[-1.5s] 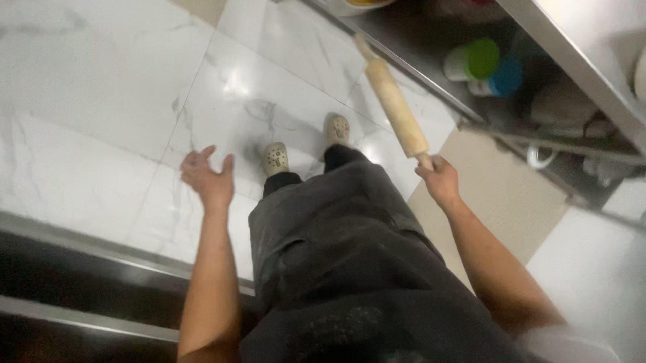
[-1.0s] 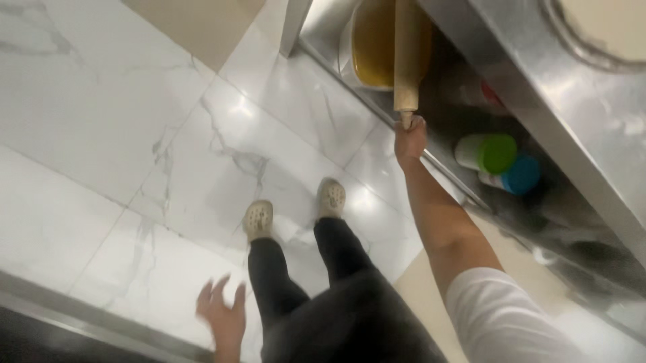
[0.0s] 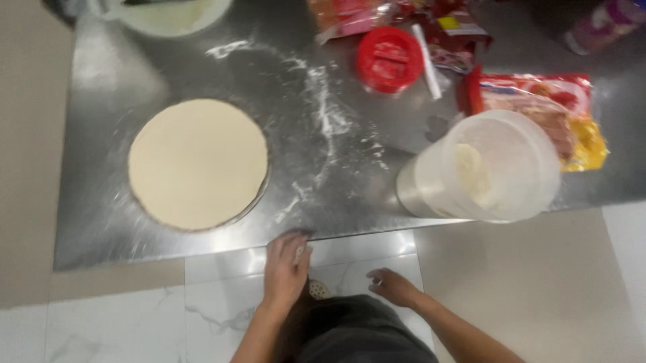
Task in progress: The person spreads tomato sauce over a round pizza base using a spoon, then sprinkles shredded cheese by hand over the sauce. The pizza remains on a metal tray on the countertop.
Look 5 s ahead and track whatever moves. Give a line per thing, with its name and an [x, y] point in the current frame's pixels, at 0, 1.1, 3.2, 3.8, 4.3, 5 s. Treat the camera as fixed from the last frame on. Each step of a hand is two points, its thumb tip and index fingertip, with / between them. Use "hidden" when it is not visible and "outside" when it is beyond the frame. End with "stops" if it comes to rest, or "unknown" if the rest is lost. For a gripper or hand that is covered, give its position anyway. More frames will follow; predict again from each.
round red lid: [389, 59] [438, 68] hidden [367, 290] hidden hidden
translucent flour canister: [479, 169] [479, 169] hidden [358, 298] hidden hidden
left hand: [309, 250]/[304, 238] [414, 75]/[431, 54] [320, 323]/[303, 300] outside outside outside
right hand: [371, 287]/[370, 275] [511, 262]/[506, 254] unknown

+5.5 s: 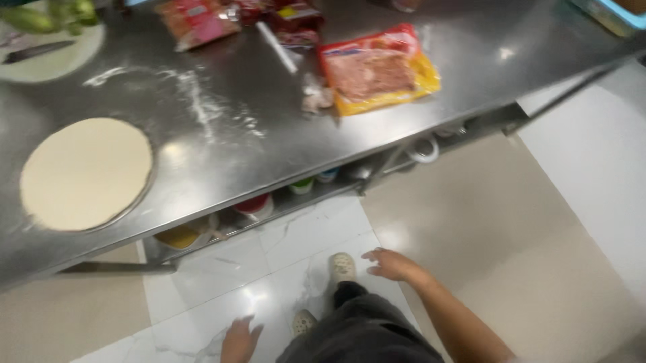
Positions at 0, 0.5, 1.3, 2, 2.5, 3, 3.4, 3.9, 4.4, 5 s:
yellow tub of tomato sauce: hidden hidden outside outside outside outside [624, 48] [543, 149] [368, 175] [236, 164]
red rectangular ice cream tub lid: hidden hidden outside outside outside [630, 8] [586, 60] [492, 159] [341, 187] [246, 171]
left hand: [263, 320]/[252, 311] [413, 249]/[408, 236] [567, 69]/[561, 71] [567, 0]/[552, 6] [578, 34]/[559, 46] [577, 42]/[542, 58] [543, 94]/[505, 107] [477, 202]/[443, 212] [333, 236]/[315, 244] [219, 198]/[217, 205]
right hand: [370, 268]/[365, 254] [468, 246]/[463, 230] [639, 99]/[632, 98] outside/[640, 28] outside/[633, 12] [625, 9]/[604, 10] [573, 41]/[550, 41] [458, 121]/[434, 125] [324, 150]/[305, 154] [272, 139]/[265, 136]

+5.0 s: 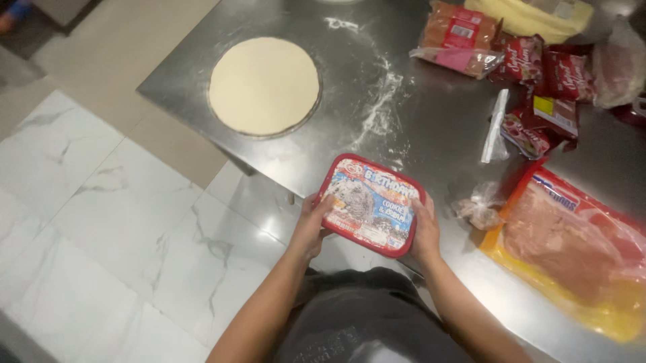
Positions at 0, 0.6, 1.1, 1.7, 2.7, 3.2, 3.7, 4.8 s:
yellow tub of tomato sauce: [368, 210] [357, 179] [358, 165] [358, 165] [358, 165] [357, 165] [344, 132] [348, 140]
red rectangular ice cream tub lid: [369, 205] [366, 191] [369, 164] [453, 90] [459, 127] stops
metal spoon: hidden hidden [374, 190] [374, 190] [382, 157] [366, 173] [369, 137] [340, 121]
left hand: [329, 198]/[324, 194] [318, 176]/[321, 169] [289, 177]/[295, 173] [279, 199]/[286, 196] [329, 204]/[326, 209] [335, 191]/[329, 195] [323, 142]/[315, 145] [222, 119]/[227, 122]
right hand: [418, 201]/[415, 187] [422, 205]/[428, 201] [425, 149]/[432, 147] [446, 132]/[456, 124] [418, 195]/[416, 185] [397, 193]/[395, 195] [407, 165]/[400, 165] [389, 188]/[392, 184]

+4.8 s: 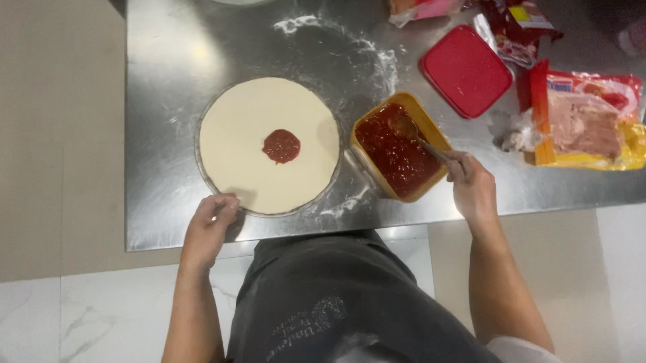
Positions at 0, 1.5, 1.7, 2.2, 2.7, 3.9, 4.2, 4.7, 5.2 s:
metal spoon: [424, 144] [289, 153] [268, 184] [286, 170] [293, 172] [258, 156] [288, 130] [247, 145] [255, 145]
left hand: [236, 203]/[236, 201] [226, 222]/[227, 219] [230, 220]/[231, 217] [253, 232]/[252, 229] [258, 219]/[256, 214] [192, 199]/[195, 195] [201, 199]/[203, 197] [210, 195]/[212, 193] [201, 201]/[203, 198]
right hand: [447, 163]/[440, 156] [325, 163]/[325, 153] [310, 183]/[303, 170] [317, 179]/[313, 167] [330, 186]/[323, 172] [308, 173]/[307, 163] [321, 160]/[323, 147] [307, 159]/[298, 148] [307, 168]/[305, 156]

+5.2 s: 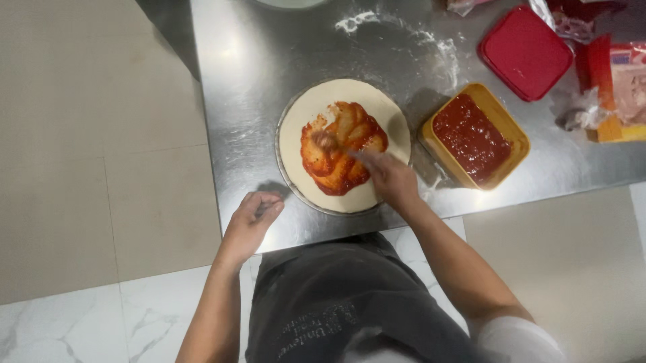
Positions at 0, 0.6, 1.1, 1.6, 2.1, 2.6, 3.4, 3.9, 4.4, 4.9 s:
metal spoon: [344, 150] [378, 160] [400, 189] [402, 160] [501, 156] [490, 153] [365, 134] [356, 132] [342, 158] [358, 132]
left hand: [280, 205]/[278, 202] [301, 196]/[298, 192] [294, 200]/[290, 198] [297, 199]/[294, 195] [311, 197]/[307, 194] [300, 201]/[296, 197] [269, 205]/[266, 200] [264, 203]/[263, 200] [262, 205]/[261, 201] [258, 206]/[256, 201]
right hand: [369, 165]/[365, 153] [384, 180]/[382, 169] [407, 204]/[406, 192] [408, 181]/[406, 172] [501, 172]/[502, 163] [506, 170]/[505, 162] [380, 146]/[378, 139] [371, 143]/[369, 137] [370, 162]/[363, 150] [375, 143]/[372, 134]

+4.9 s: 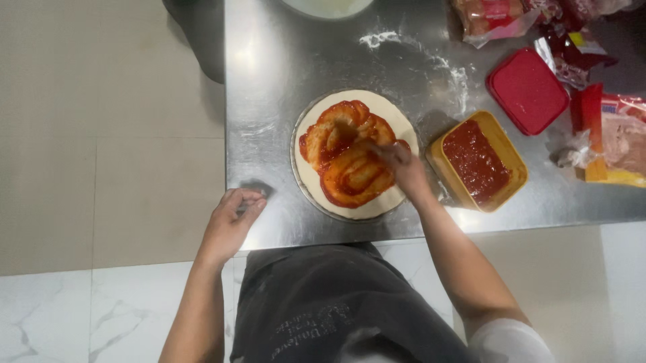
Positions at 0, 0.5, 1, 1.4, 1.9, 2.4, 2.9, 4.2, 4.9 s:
metal spoon: [365, 144] [362, 116] [361, 122] [350, 139] [344, 141] [380, 150] [363, 149] [397, 156] [346, 171]
left hand: [262, 204]/[260, 199] [262, 200]/[260, 195] [260, 201]/[258, 196] [263, 203]/[261, 198] [263, 203]/[260, 199] [270, 201]/[268, 198] [291, 201]/[287, 196] [311, 200]/[307, 197] [290, 198]/[287, 194]
right hand: [381, 156]/[378, 148] [376, 130]/[375, 122] [376, 139]/[375, 130] [371, 144]/[370, 137] [362, 153]/[359, 140] [385, 164]/[385, 158] [380, 162]/[379, 157] [401, 175]/[402, 164] [357, 188]/[357, 178]

